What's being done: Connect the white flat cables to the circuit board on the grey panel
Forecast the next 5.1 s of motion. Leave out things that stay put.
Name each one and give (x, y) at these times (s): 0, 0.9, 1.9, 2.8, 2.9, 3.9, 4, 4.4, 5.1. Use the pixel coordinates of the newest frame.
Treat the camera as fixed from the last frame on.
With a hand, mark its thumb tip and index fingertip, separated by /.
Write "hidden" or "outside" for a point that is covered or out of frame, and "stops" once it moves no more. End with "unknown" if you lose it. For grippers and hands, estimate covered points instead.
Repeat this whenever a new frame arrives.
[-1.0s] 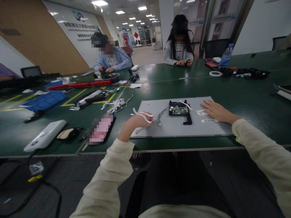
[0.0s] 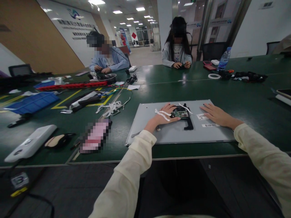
white flat strip: (164, 113) (173, 106) (174, 109) (173, 110) (174, 109) (173, 108) (173, 109) (173, 108) (176, 100)
white flat strip: (162, 115) (172, 109) (172, 112) (171, 113) (171, 112) (174, 115) (174, 115) (174, 115) (160, 107)
left hand: (180, 119)/(177, 108) (181, 108)/(183, 105) (180, 109)/(182, 107) (179, 110)/(182, 107) (179, 110)/(182, 106) (182, 110)/(183, 102) (182, 110)/(183, 102) (180, 109)/(181, 104) (167, 102)/(171, 98)
right hand: (206, 115)/(201, 107) (194, 110)/(190, 110) (192, 113)/(189, 114) (194, 112)/(190, 115) (194, 112)/(190, 115) (183, 114)/(179, 109) (185, 116)/(179, 111) (185, 113)/(182, 112) (189, 110)/(186, 108)

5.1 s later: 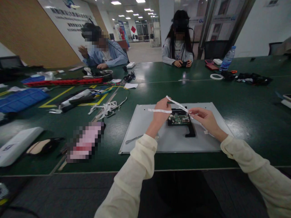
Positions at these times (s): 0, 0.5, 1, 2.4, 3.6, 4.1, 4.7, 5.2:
white flat strip: (178, 104) (181, 116) (189, 124) (192, 129) hidden (191, 128) stops
white flat strip: (160, 111) (149, 121) (163, 130) (177, 136) (170, 131) (164, 110) (158, 122) (157, 119)
grey wire cable: (136, 139) (136, 139) (136, 139) (136, 139) (136, 139) (136, 139) (153, 127) (152, 124)
left hand: (167, 105)/(172, 101) (161, 114)/(163, 107) (179, 120)/(184, 114) (187, 129)/(188, 127) (183, 132)/(183, 130) (162, 134)/(162, 125) (155, 133)/(159, 127) (155, 132)/(158, 126)
right hand: (191, 116)/(189, 113) (196, 113)/(192, 116) (202, 119)/(203, 123) (196, 128)/(203, 130) (185, 143)/(176, 143) (174, 116)/(170, 116) (166, 128)/(162, 128) (163, 131)/(160, 130)

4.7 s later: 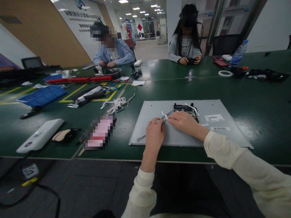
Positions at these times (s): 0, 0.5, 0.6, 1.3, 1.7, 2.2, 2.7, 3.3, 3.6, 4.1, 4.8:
grey wire cable: (159, 121) (159, 117) (166, 112) (155, 113) stops
left hand: (161, 126)/(165, 121) (161, 126)/(164, 120) (161, 126)/(165, 118) (161, 120)/(164, 112) (162, 116)/(163, 110) (163, 102)/(164, 96) (165, 105)/(165, 98) (164, 109)/(166, 108) (162, 111)/(164, 110) (163, 110)/(163, 111) (162, 108)/(164, 109)
right hand: (171, 122)/(168, 122) (169, 125)/(166, 124) (169, 126)/(166, 125) (167, 129)/(162, 120) (169, 129)/(164, 125) (163, 146)/(155, 141) (164, 145)/(155, 139) (165, 137)/(160, 134) (165, 136)/(160, 134) (165, 134)/(159, 128) (164, 149)/(155, 135)

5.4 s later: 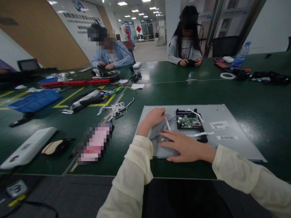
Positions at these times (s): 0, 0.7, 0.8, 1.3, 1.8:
grey flat panel: (191, 130) (191, 130) (192, 129) (203, 122) (232, 113)
circuit board in black frame: (190, 122) (190, 122) (190, 122) (197, 113) (224, 104)
white flat strip: (196, 114) (196, 114) (197, 114) (206, 108) (236, 103)
white flat strip: (201, 134) (201, 134) (202, 133) (207, 123) (231, 115)
white flat strip: (167, 123) (167, 123) (167, 123) (177, 110) (206, 96)
grey wire cable: (156, 136) (156, 136) (156, 136) (166, 118) (195, 98)
left hand: (164, 115)/(164, 117) (164, 115)/(162, 118) (164, 115)/(162, 118) (160, 108)/(159, 109) (163, 110)/(162, 112)
right hand: (169, 162)/(160, 145) (170, 163)/(160, 145) (171, 164)/(159, 147) (174, 137)/(167, 127) (195, 110)/(192, 103)

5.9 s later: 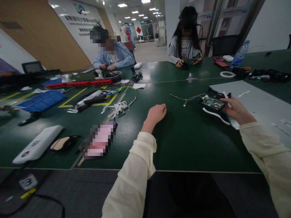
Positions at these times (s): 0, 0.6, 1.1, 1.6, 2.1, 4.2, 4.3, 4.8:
circuit board in black frame: (214, 102) (189, 117) (186, 119) stops
white flat strip: (226, 97) (198, 111) (192, 112) stops
white flat strip: (217, 115) (199, 131) (196, 130) stops
white flat strip: (244, 94) (244, 94) (244, 94) (244, 94) (241, 94) (165, 121) (164, 121) (165, 119)
grey wire cable: (186, 100) (147, 127) (143, 132) stops
left hand: (165, 109)/(165, 110) (186, 121)/(185, 105) (187, 125)/(184, 110) (186, 124)/(183, 110) (186, 125)/(183, 110) stops
right hand: (217, 101)/(218, 97) (199, 104)/(194, 104) (212, 95)/(210, 92) unknown

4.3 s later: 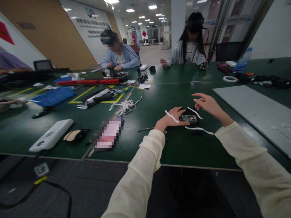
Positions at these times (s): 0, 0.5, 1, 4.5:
white flat strip: (172, 116) (172, 114) (172, 112) (169, 110)

